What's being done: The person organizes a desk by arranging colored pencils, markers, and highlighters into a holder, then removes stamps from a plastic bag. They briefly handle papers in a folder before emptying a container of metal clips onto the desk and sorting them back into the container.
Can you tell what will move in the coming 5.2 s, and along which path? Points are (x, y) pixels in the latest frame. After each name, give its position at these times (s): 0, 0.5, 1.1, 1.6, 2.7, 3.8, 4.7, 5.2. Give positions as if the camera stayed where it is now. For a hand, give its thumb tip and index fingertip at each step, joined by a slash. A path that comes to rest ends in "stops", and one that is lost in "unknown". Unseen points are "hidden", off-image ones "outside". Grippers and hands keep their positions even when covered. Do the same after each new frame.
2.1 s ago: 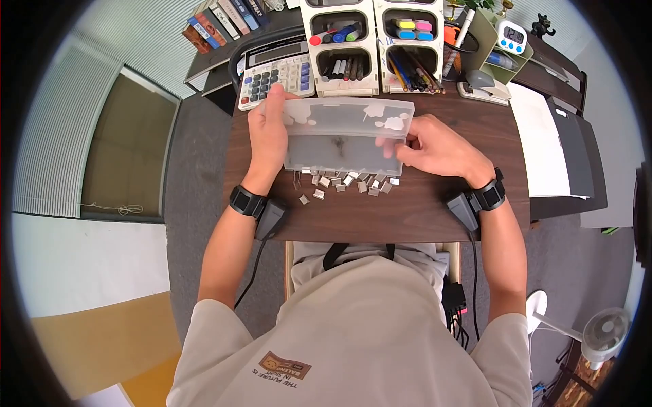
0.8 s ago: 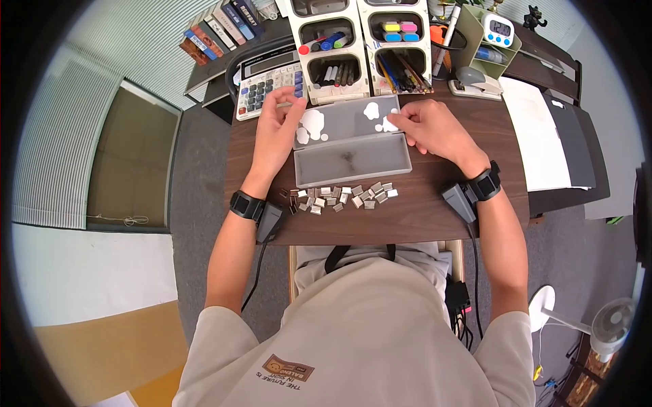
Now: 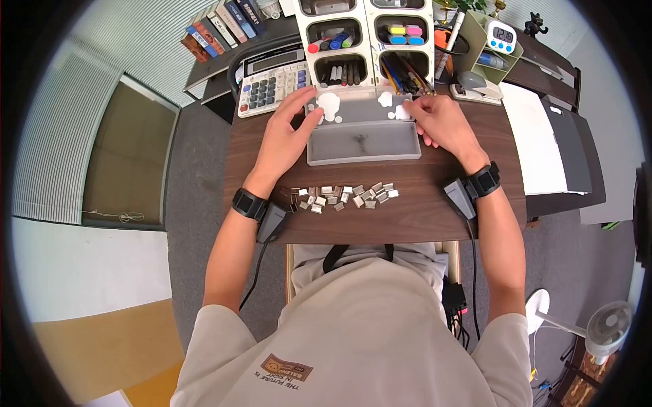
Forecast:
bunch of small metal clips: (343, 196) (343, 196) (343, 196) (343, 196) (343, 196) (370, 195) (389, 199) (374, 187)
left hand: (320, 113)/(316, 93) (322, 114)/(315, 91) (322, 114)/(315, 89) (322, 114)/(315, 89) (322, 114)/(317, 92) (342, 240)/(371, 193) (394, 218)/(402, 205) (372, 157)/(367, 158)

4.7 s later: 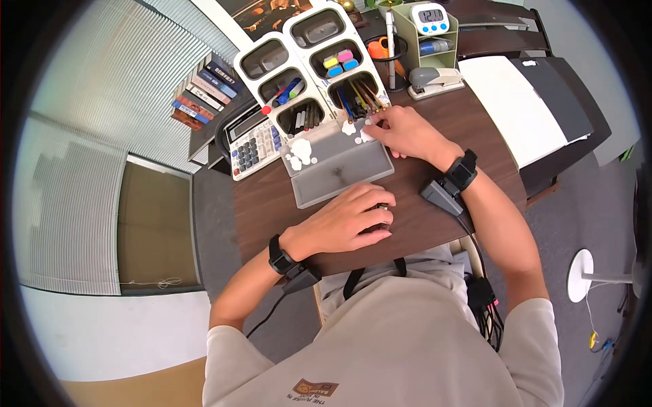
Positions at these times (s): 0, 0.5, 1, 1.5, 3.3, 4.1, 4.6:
translucent plastic case with hinged lid: (336, 161) (330, 159) (320, 165) stops
bunch of small metal clips: (377, 219) (360, 212) stops
small silver metal clip: hidden hidden hidden (380, 198) (378, 200) (384, 197) (380, 169)
left hand: (384, 236)/(386, 223) (340, 190)/(336, 192) (237, 142)/(262, 153) (243, 140)/(266, 155) (254, 140)/(276, 157) stops
right hand: (367, 130)/(373, 133) (364, 130)/(376, 135) (370, 137)/(380, 131) (389, 200)/(374, 189) (383, 202)/(373, 191) (387, 199)/(384, 191) (377, 172)/(377, 166)

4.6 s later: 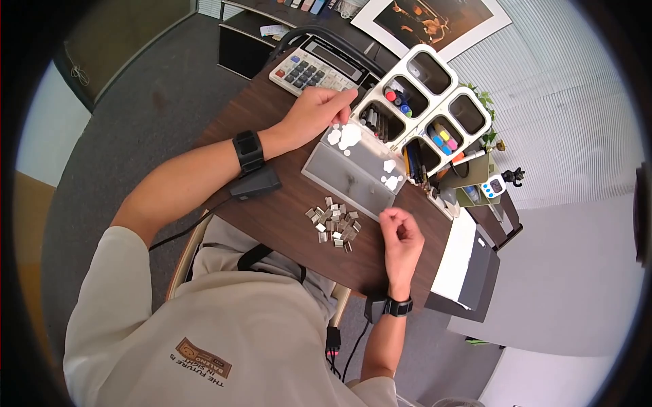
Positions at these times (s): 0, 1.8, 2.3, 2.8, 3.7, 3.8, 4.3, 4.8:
small silver metal clip: (381, 216) (372, 190) stops
small silver metal clip: hidden (358, 222) (360, 223) (362, 221) (364, 221) (364, 221) (368, 204) (368, 204)
right hand: (381, 217)/(384, 213) (362, 227)/(365, 220) (366, 223)/(367, 219) (367, 223)/(367, 220) (368, 222)/(368, 220) (367, 223)/(369, 220) (383, 219)/(388, 207) (359, 240)/(364, 226)

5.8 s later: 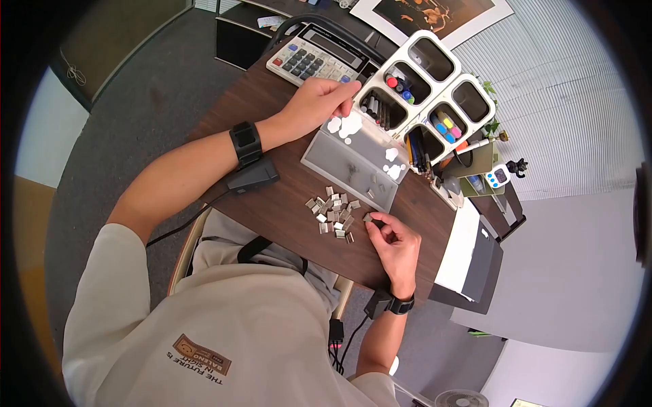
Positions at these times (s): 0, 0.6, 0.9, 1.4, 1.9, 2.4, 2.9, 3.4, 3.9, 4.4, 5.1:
small silver metal clip: (368, 218) (389, 190) stops
small silver metal clip: (354, 205) (354, 205) (352, 211) (356, 211) (355, 212) (360, 211) (378, 184) stops
right hand: (369, 225)/(375, 215) (365, 220)/(365, 207) (358, 221)/(358, 203) (361, 220)/(363, 211) (360, 221)/(364, 212) (374, 219)/(376, 215) (405, 212)/(405, 200) (402, 209)/(402, 195) (404, 211)/(401, 195) (404, 208)/(401, 207) (417, 197)/(409, 193)

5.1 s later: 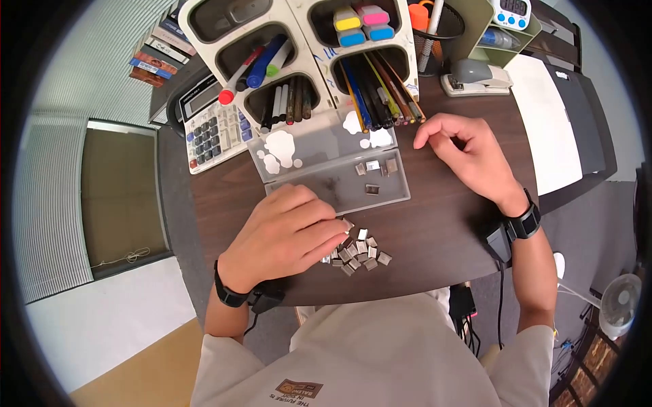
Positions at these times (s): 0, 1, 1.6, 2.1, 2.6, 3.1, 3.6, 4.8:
small silver metal clip: hidden hidden (332, 192) (329, 178) stops
left hand: (336, 239)/(340, 226) (350, 270)/(367, 259) (319, 207)/(318, 198) (335, 236)/(340, 221) (339, 232)/(340, 223) (322, 216)/(327, 206) (318, 236)/(320, 229) (338, 256)/(337, 248)

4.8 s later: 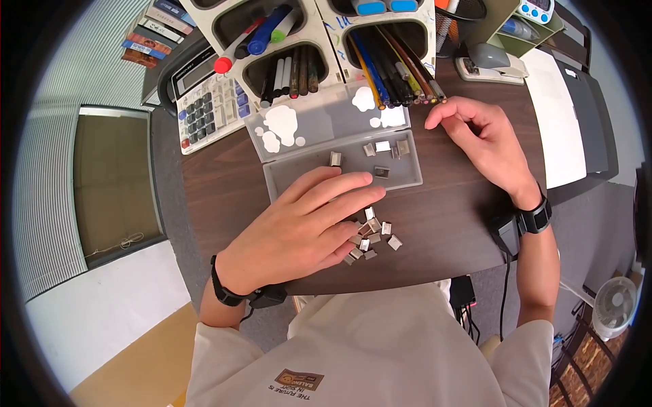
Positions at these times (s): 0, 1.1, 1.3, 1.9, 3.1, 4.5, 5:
small silver metal clip: hidden (328, 175) (328, 175) (328, 175) (328, 175) (342, 168) (349, 169)
small silver metal clip: (394, 242) (394, 242) (394, 242) (392, 247) (364, 159) (355, 160) (355, 160)
left hand: (343, 244)/(343, 235) (303, 185)/(306, 174) (354, 234)/(364, 221) (383, 251)/(388, 240) (340, 206)/(357, 171) (326, 196)/(330, 178) (335, 205)/(343, 180)

